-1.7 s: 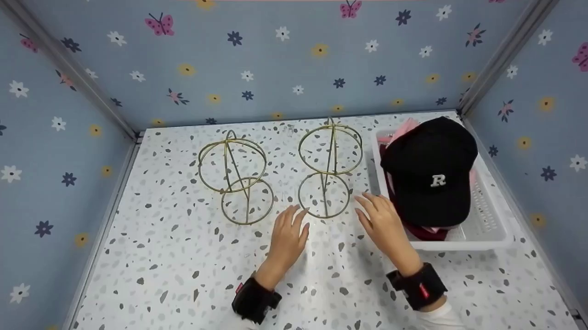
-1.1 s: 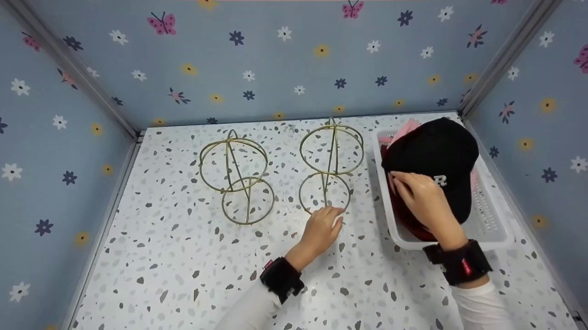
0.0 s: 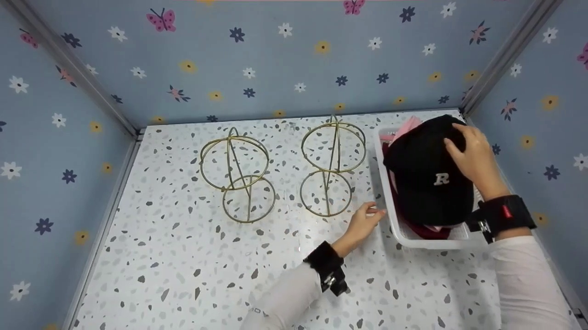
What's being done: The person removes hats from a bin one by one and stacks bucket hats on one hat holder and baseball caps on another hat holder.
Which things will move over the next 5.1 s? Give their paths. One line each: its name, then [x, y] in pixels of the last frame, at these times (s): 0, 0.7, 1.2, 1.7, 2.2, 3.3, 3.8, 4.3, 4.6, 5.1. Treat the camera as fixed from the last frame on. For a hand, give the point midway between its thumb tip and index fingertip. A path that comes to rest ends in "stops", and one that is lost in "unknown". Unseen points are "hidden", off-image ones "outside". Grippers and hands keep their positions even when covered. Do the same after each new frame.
black baseball cap with white R: [432, 170] [432, 170] [432, 174] [432, 175] [429, 165] [420, 156] [412, 157] [399, 148] [386, 138] [365, 122]
left hand: [374, 203] [391, 214] [392, 215] [392, 214] [390, 214] [366, 185] [362, 189] [348, 182] [338, 176] [321, 166]
right hand: [442, 127] [438, 136] [436, 144] [440, 143] [446, 133] [451, 127] [446, 128] [446, 120] [438, 125] [420, 142]

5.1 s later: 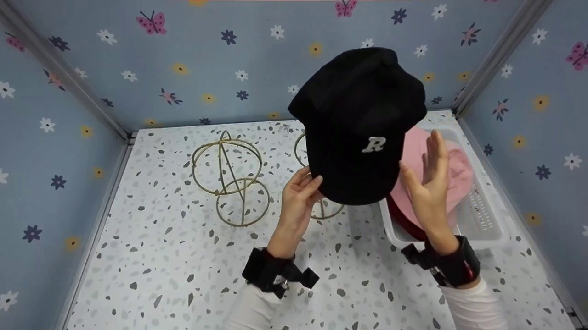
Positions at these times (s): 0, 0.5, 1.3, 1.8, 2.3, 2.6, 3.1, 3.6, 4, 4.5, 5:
black baseball cap with white R: [356, 126] [343, 124] [336, 124] [335, 122] [334, 117] [333, 117] [331, 130] [332, 147] [333, 156] [332, 162] [329, 167]
left hand: [313, 169] [304, 168] [297, 161] [279, 121] [273, 105] [273, 106] [277, 118] [281, 134] [282, 143] [284, 148] [282, 155]
right hand: [412, 144] [382, 157] [371, 161] [373, 157] [373, 153] [369, 151] [364, 160] [365, 176] [365, 184] [363, 190] [359, 195]

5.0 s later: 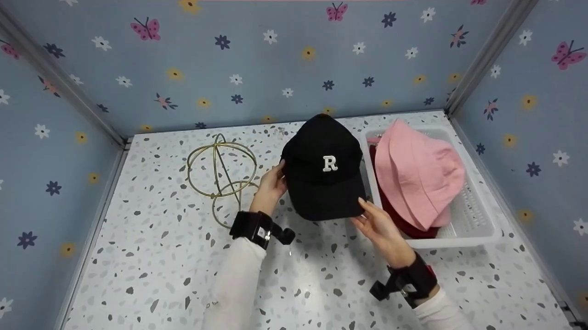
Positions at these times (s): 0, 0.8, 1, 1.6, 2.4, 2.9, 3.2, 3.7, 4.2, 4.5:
left hand: [277, 157] [280, 158] [280, 160] [276, 161] [274, 167] [273, 171] [269, 176] [299, 180] [344, 188] [361, 192]
right hand: [353, 195] [350, 196] [350, 196] [347, 197] [346, 202] [342, 211] [331, 226] [340, 224] [372, 189] [387, 175]

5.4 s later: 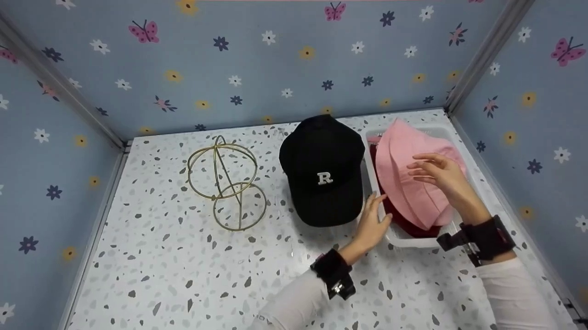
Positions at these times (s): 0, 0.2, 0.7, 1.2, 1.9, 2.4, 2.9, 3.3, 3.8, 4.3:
pink bucket hat: [420, 172] [420, 172] [420, 172] [420, 172] [418, 172] [418, 175] [418, 170] [416, 167] [419, 164] [424, 158]
left hand: [381, 199] [376, 201] [382, 214] [382, 214] [382, 215] [382, 215] [382, 215] [382, 215] [380, 218] [376, 217]
right hand: [410, 156] [414, 152] [425, 139] [436, 138] [434, 145] [433, 154] [435, 150] [433, 150] [437, 148] [449, 147]

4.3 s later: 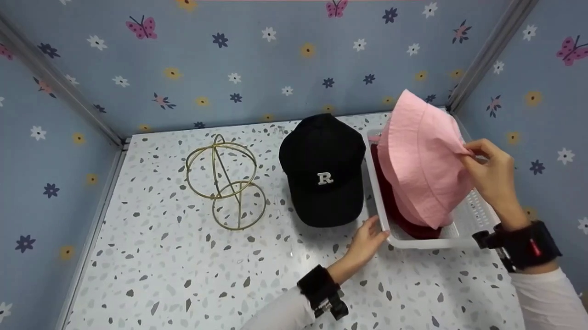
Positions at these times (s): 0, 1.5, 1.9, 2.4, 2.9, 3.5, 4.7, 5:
pink bucket hat: [426, 159] [394, 164] [379, 173] [364, 180] [346, 182] [317, 182] [301, 181] [299, 187]
left hand: [376, 218] [349, 180] [350, 188] [340, 193] [325, 190] [303, 185] [301, 186] [292, 189]
right hand: [452, 148] [427, 155] [409, 157] [391, 156] [373, 149] [345, 171] [314, 181] [311, 182]

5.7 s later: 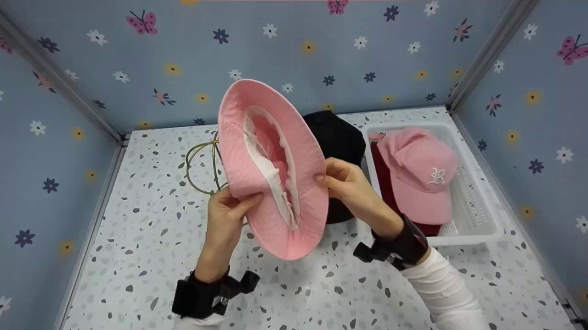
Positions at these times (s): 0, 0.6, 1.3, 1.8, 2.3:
pink bucket hat: [274, 168] [258, 147] [248, 120] [228, 91] [220, 102]
left hand: [252, 187] [225, 178] [191, 166] [165, 137] [146, 129]
right hand: [308, 172] [311, 155] [309, 129] [296, 106] [280, 90]

